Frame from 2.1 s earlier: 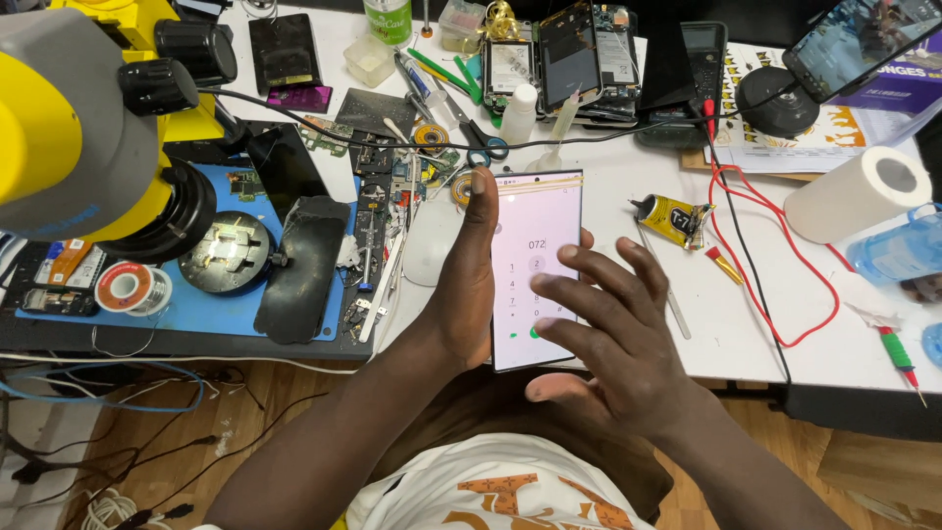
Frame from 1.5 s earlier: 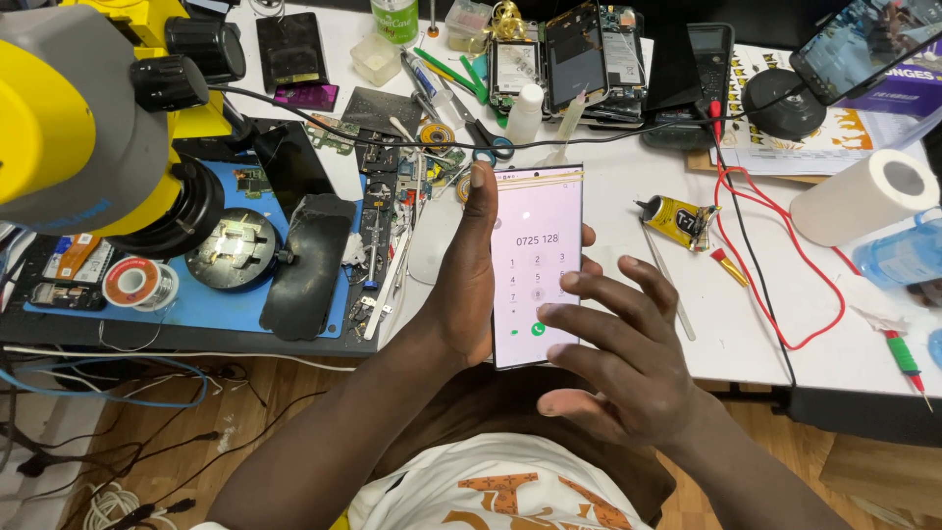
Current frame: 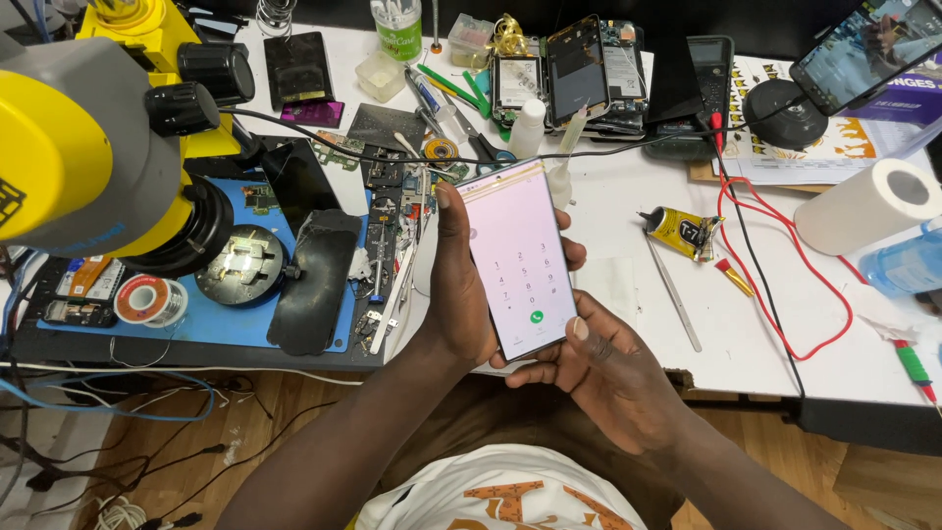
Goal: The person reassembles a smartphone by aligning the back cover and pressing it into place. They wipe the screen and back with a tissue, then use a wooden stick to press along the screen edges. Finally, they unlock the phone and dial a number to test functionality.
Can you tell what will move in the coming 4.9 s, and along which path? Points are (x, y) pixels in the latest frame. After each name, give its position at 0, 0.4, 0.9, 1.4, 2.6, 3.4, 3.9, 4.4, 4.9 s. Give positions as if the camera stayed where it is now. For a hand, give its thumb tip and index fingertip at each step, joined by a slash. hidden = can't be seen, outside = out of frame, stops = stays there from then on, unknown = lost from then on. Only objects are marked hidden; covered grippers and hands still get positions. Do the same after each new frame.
large smartphone with rubber band: (520, 261) (553, 245) (534, 245) (532, 262) (524, 277) (507, 276) (509, 322) (520, 346) (509, 350)
left hand: (435, 195)/(559, 222) (502, 202)/(582, 188) (467, 192)/(576, 187) (465, 192)/(582, 200) (466, 192)/(560, 176) (385, 246)/(433, 274) (418, 260)/(491, 306) (480, 332)/(553, 311) (484, 327)/(546, 315)
right hand: (573, 323)/(530, 293) (622, 311)/(560, 283) (564, 376)/(548, 299) (550, 378)/(550, 298) (527, 380)/(535, 294) (580, 326)/(562, 266) (598, 296)/(580, 251) (586, 295)/(557, 257) (566, 297)/(541, 265)

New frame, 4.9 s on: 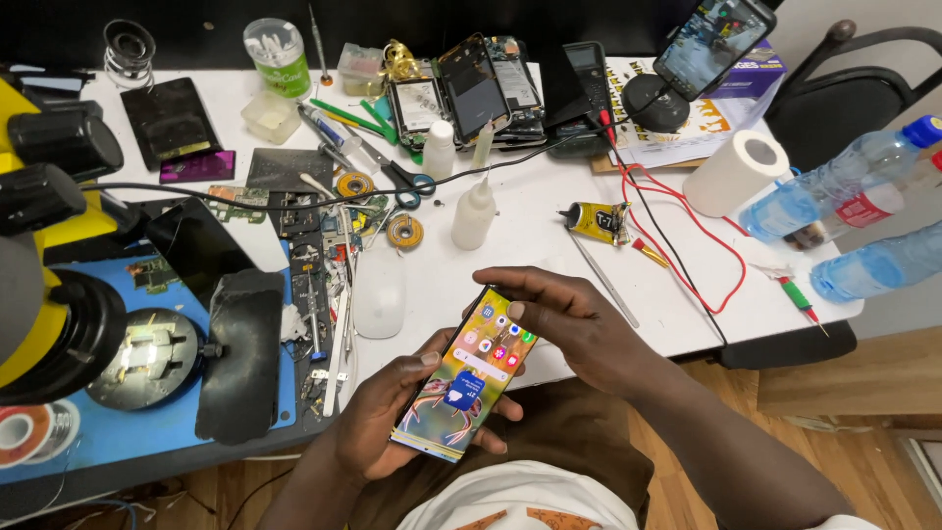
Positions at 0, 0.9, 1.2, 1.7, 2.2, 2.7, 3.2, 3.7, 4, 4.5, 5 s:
large smartphone with rubber band: (467, 372) (464, 363) (464, 362) (463, 361) (467, 365) (470, 367) (471, 369) (469, 370) (470, 358) (489, 378) (486, 368)
left hand: (437, 358)/(494, 329) (420, 345)/(464, 324) (424, 348)/(466, 325) (420, 346)/(465, 322) (427, 351)/(474, 333) (425, 356)/(475, 335) (430, 354)/(474, 337) (426, 357)/(471, 338) (409, 349)/(467, 324) (405, 375)/(478, 339) (409, 364)/(480, 335)
right hand: (510, 308)/(478, 280) (666, 123)/(685, 74) (662, 115)/(688, 63) (658, 116)/(686, 63) (653, 111)/(676, 54) (645, 114)/(668, 58) (636, 126)/(658, 72) (631, 135)/(650, 80) (627, 153)/(635, 106) (597, 200)/(595, 183) (627, 178)/(627, 151)

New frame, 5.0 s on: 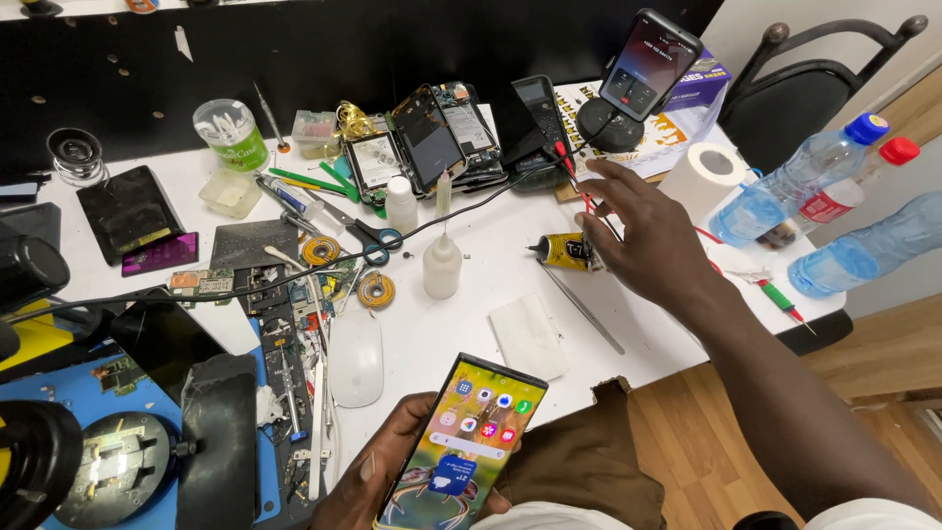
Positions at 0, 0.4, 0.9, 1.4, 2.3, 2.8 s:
large smartphone with rubber band: (462, 446) (461, 444) (458, 442) (448, 441) (425, 444) (420, 465)
left hand: (377, 461)/(455, 407) (381, 455)/(457, 413) (376, 458)/(455, 405) (362, 467)/(445, 405) (340, 473)/(422, 401) (373, 498)/(425, 409)
right hand: (585, 218)/(582, 192) (590, 192)/(595, 149) (583, 180)/(591, 131) (595, 169)/(586, 127) (592, 172)/(578, 133) (270, 222)/(260, 202)

